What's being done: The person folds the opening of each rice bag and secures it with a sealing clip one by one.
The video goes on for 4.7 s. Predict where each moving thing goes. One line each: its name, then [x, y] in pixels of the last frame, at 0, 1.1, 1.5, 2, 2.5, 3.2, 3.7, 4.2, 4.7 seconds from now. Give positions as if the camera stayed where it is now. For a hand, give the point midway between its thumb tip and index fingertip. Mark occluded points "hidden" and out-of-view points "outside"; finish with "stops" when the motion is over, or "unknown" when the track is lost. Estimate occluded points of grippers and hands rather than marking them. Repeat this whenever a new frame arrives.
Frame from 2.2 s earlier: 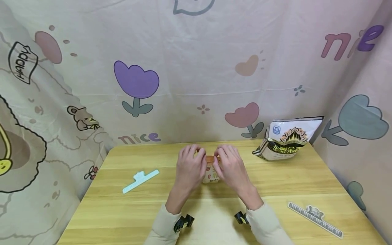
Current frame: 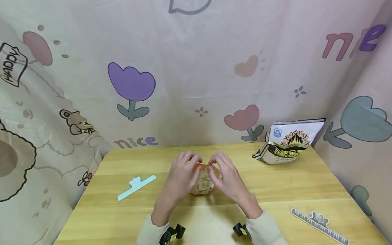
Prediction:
right hand: [205, 168] [212, 174] [212, 176] [211, 178] [203, 174] [203, 175] [203, 173] [200, 172] [206, 174]

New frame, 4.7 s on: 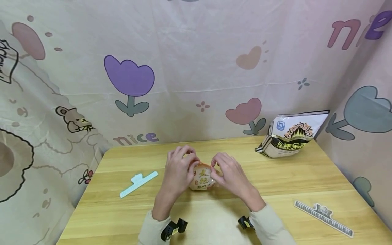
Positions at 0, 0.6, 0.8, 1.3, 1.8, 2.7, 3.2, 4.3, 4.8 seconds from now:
right hand: [209, 170] [205, 166] [202, 168] [208, 171] [213, 173] [212, 172] [220, 172] [249, 181] [259, 184]

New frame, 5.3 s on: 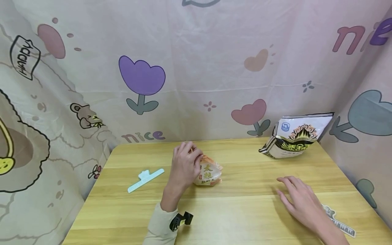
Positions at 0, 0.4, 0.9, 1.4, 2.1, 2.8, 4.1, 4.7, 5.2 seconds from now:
right hand: [276, 188] [285, 191] [296, 195] [304, 196] [316, 203] [316, 210] stops

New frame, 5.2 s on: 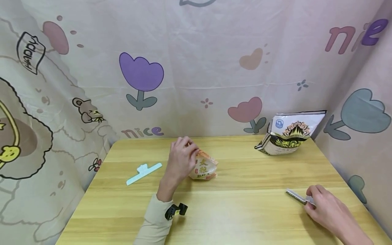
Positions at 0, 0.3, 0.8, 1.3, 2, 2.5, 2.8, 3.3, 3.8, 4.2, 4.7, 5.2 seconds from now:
grey piano-key sealing clip: [309, 201] [303, 197] [292, 187] [280, 178] [265, 165] [255, 159] [250, 157] [246, 153] [236, 149] [234, 148] [230, 148] [222, 148]
right hand: [307, 202] [302, 198] [290, 188] [279, 179] [265, 167] [254, 160] [250, 158] [244, 156] [235, 153] [234, 153] [231, 152] [224, 152]

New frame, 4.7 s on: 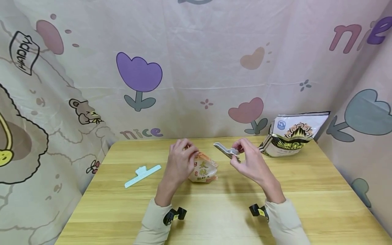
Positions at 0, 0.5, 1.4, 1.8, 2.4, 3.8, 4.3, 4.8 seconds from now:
grey piano-key sealing clip: [230, 153] [223, 153] [218, 155] [214, 157] [209, 157] [205, 157] [205, 157] [201, 156]
left hand: [194, 153] [194, 153] [194, 154] [194, 153] [188, 150] [184, 150] stops
right hand: [231, 154] [224, 154] [221, 152] [217, 154] [211, 153] [206, 154] [205, 154] [198, 153]

